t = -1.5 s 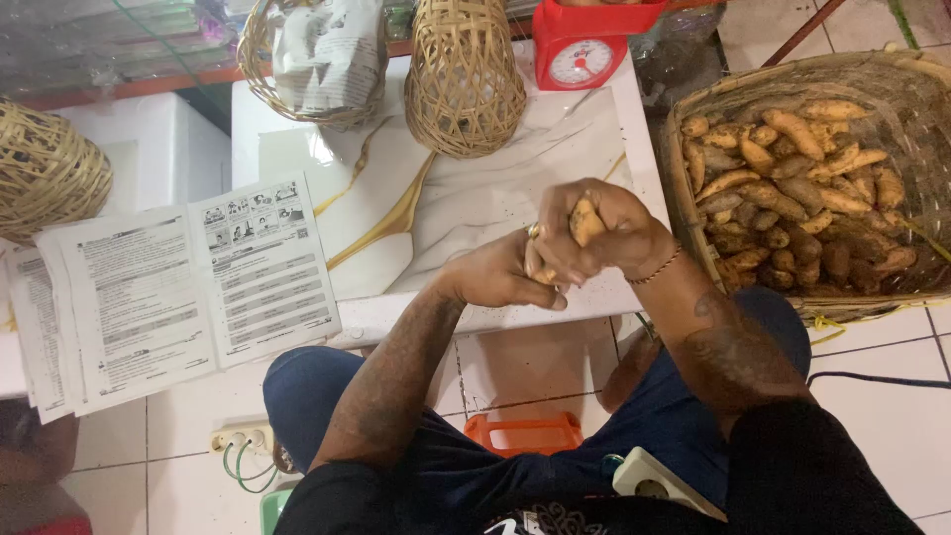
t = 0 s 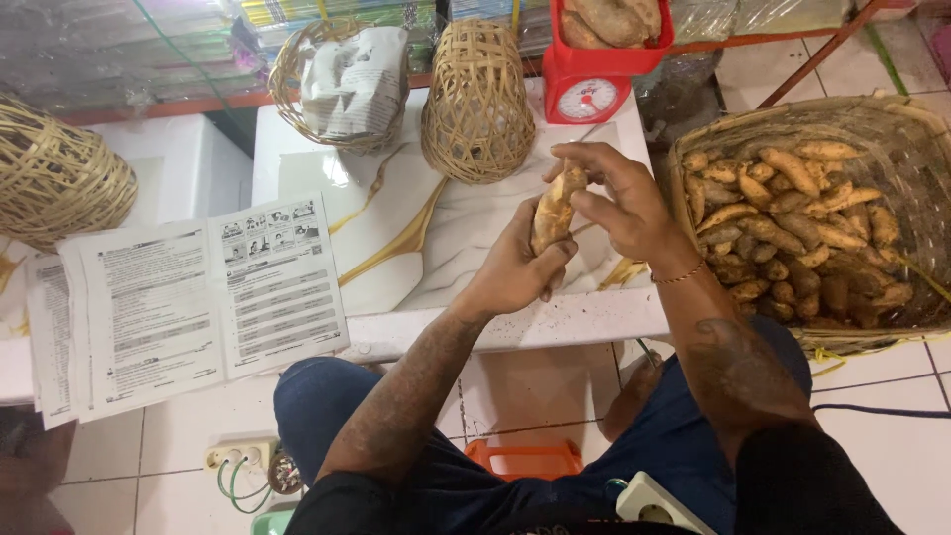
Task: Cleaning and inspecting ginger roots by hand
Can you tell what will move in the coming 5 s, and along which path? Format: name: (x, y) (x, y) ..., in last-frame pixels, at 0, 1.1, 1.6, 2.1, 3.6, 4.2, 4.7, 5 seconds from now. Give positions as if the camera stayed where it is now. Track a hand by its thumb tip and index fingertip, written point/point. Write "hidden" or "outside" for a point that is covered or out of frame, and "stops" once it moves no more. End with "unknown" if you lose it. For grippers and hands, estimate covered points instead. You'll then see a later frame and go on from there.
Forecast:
curved tan root tuber: (556, 210) (541, 201) (555, 215) (550, 225) (552, 226) (550, 225) (558, 236) (552, 251)
left hand: (571, 244)/(562, 201) (574, 230)/(524, 174) (579, 242)/(537, 183) (561, 260)/(564, 217) (554, 251)/(540, 225) (537, 263)/(532, 234) (544, 268)/(535, 243) (536, 280)/(534, 256)
right hand: (569, 197)/(552, 147) (551, 182)/(544, 151) (594, 156)/(562, 180) (569, 185)/(564, 187) (546, 184)/(559, 203) (541, 197)/(554, 210) (580, 189)/(546, 199) (572, 199)/(571, 256)

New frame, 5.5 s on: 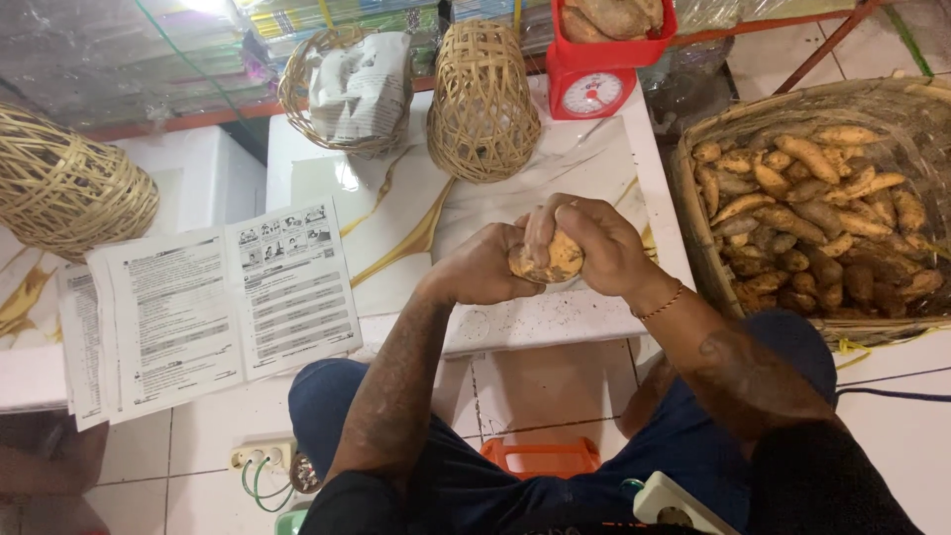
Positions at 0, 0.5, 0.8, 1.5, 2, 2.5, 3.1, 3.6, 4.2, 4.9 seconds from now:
curved tan root tuber: (553, 257) (563, 249) (558, 256) (549, 221) (555, 225) (556, 206) (544, 169) (526, 208) (530, 220) (547, 228)
left hand: (538, 291)/(546, 265) (544, 290)/(545, 275) (545, 285)/(545, 272) (560, 272)/(557, 257) (555, 279)/(558, 254) (563, 258)/(549, 239) (545, 238)/(527, 220) (550, 200)/(521, 184) (512, 195)/(515, 153) (550, 267)/(530, 251)
right hand: (552, 206)/(532, 243) (573, 179)/(541, 240) (548, 217)/(539, 255) (563, 199)/(527, 176) (556, 211)/(524, 185) (539, 194)/(554, 144) (533, 196)/(529, 193) (521, 226)/(534, 200) (543, 200)/(509, 216) (518, 241)/(537, 220)

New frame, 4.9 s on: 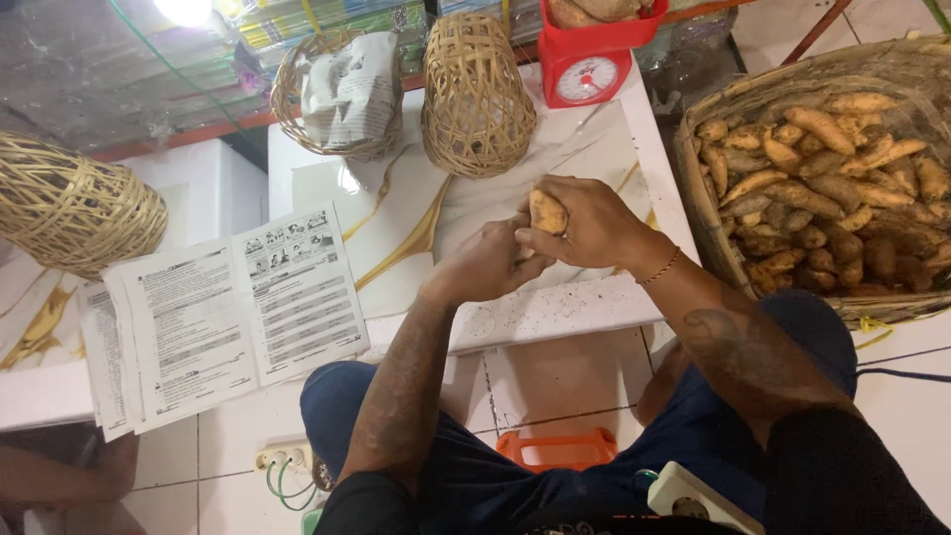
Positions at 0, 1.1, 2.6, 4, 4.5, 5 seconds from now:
curved tan root tuber: (544, 220) (556, 216) (585, 282) (573, 258) stops
left hand: (549, 260)/(529, 244) (568, 231)/(559, 210) (597, 273)/(614, 285) (597, 272)/(606, 264) (594, 273)/(592, 259) (605, 262)/(588, 253)
right hand: (515, 235)/(534, 212) (580, 165)/(557, 163) (574, 193)/(570, 236) (550, 201)/(551, 225) (551, 193)/(554, 213) (549, 178)/(552, 195)

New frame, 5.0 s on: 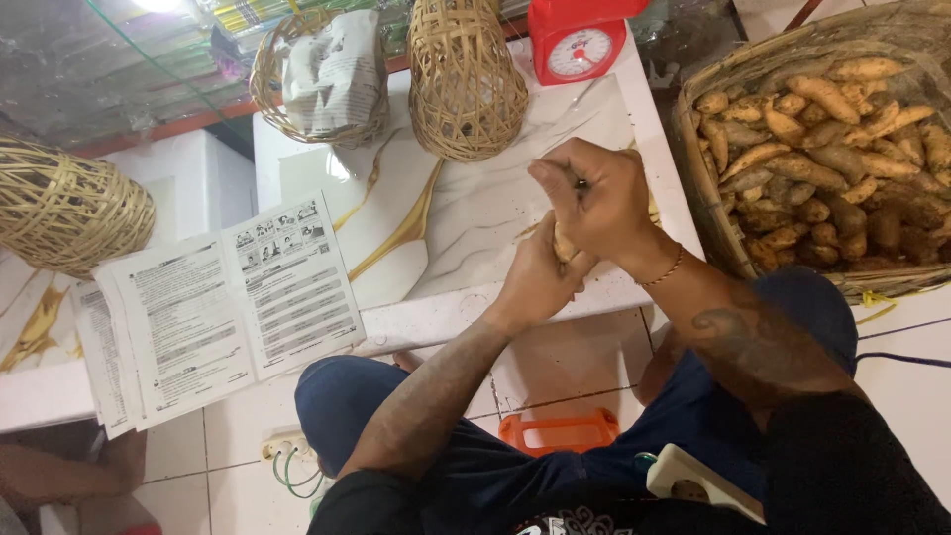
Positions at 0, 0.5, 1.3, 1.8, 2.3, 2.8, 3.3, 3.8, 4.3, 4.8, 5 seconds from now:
curved tan root tuber: (566, 242) (581, 234) (592, 221) (586, 201) (549, 259) (537, 153) (599, 19) outside outside outside outside
left hand: (599, 247)/(581, 237) (605, 272)/(600, 281) (603, 264)/(576, 311) (582, 243)/(572, 242) (577, 312)/(575, 281) (528, 200)/(531, 187) (585, 274)/(557, 284) (571, 305)/(564, 281) (567, 306)/(561, 282) (559, 316)/(556, 285) (560, 316)/(556, 284)
right hand: (537, 161)/(541, 179) (577, 138)/(574, 161) (597, 111)/(591, 129) (586, 110)/(550, 130) (579, 202)/(544, 221) (524, 193)/(502, 147) (586, 70)/(601, 32) outside (552, 11)/outside outside/(727, 43) (702, 97)/(706, 93)

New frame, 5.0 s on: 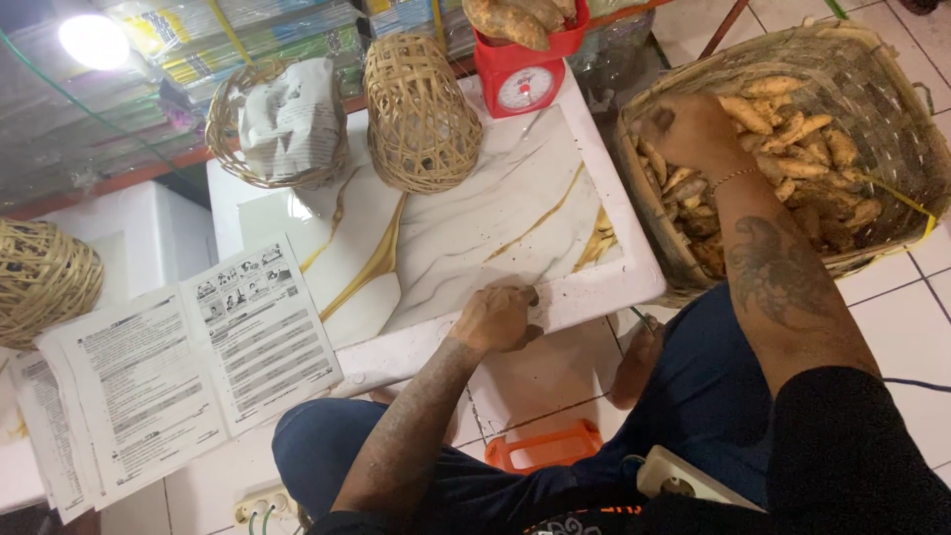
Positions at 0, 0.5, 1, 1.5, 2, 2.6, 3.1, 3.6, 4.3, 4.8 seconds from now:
plump tapered tan root tuber: hidden hidden hidden hidden hidden hidden hidden hidden (708, 118) (525, 224)
left hand: (539, 331)/(531, 300) (533, 339)/(532, 302) (521, 342)/(520, 301) (517, 346)/(518, 308) (531, 350)/(527, 313) (525, 346)/(527, 311) (527, 337)/(529, 304) (528, 342)/(532, 307) (539, 346)/(533, 310) (535, 261)/(536, 229)
right hand: (643, 117)/(646, 114) (799, 88)/(794, 96) (818, 132)/(817, 134) (790, 170)/(789, 175) (798, 180)/(806, 193) (743, 209)/(735, 204) (692, 253)/(694, 254) (681, 270)/(687, 260) (702, 114)/(703, 44) (541, 225)/(518, 165)

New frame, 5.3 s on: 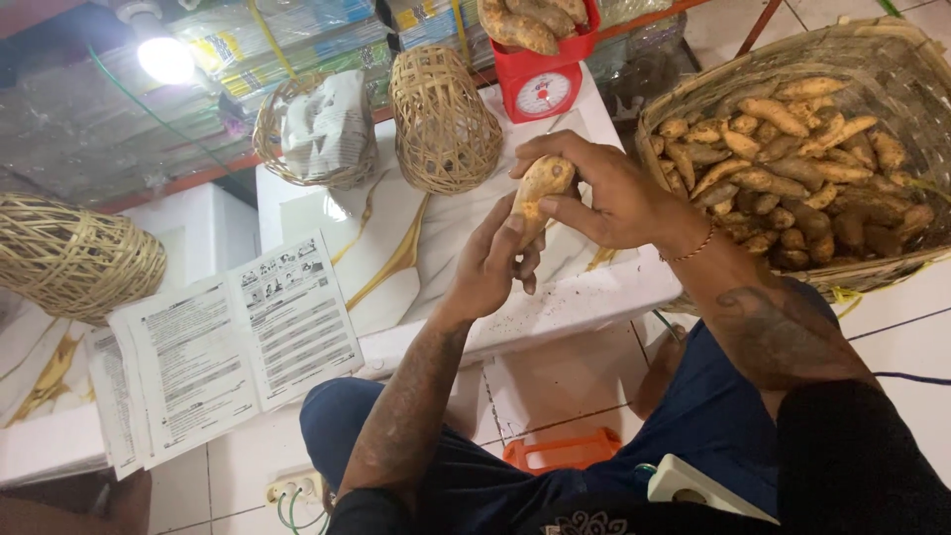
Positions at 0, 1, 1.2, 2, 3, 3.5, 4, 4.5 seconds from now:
plump tapered tan root tuber: (538, 198) (507, 214) (506, 237) (514, 214) (546, 207) (541, 206) (543, 218) (554, 225)
left hand: (518, 215)/(540, 190) (509, 221)/(487, 178) (460, 221)/(487, 197) (547, 241)/(536, 208) (571, 248)/(539, 222) (555, 252)/(527, 203) (573, 253)/(541, 203) (578, 268)/(544, 193)
right hand: (537, 200)/(516, 149) (523, 254)/(509, 183) (518, 274)/(503, 200) (546, 221)/(520, 154) (543, 189)/(536, 160) (524, 213)/(534, 167) (537, 201)/(528, 172) (569, 167)/(537, 158)

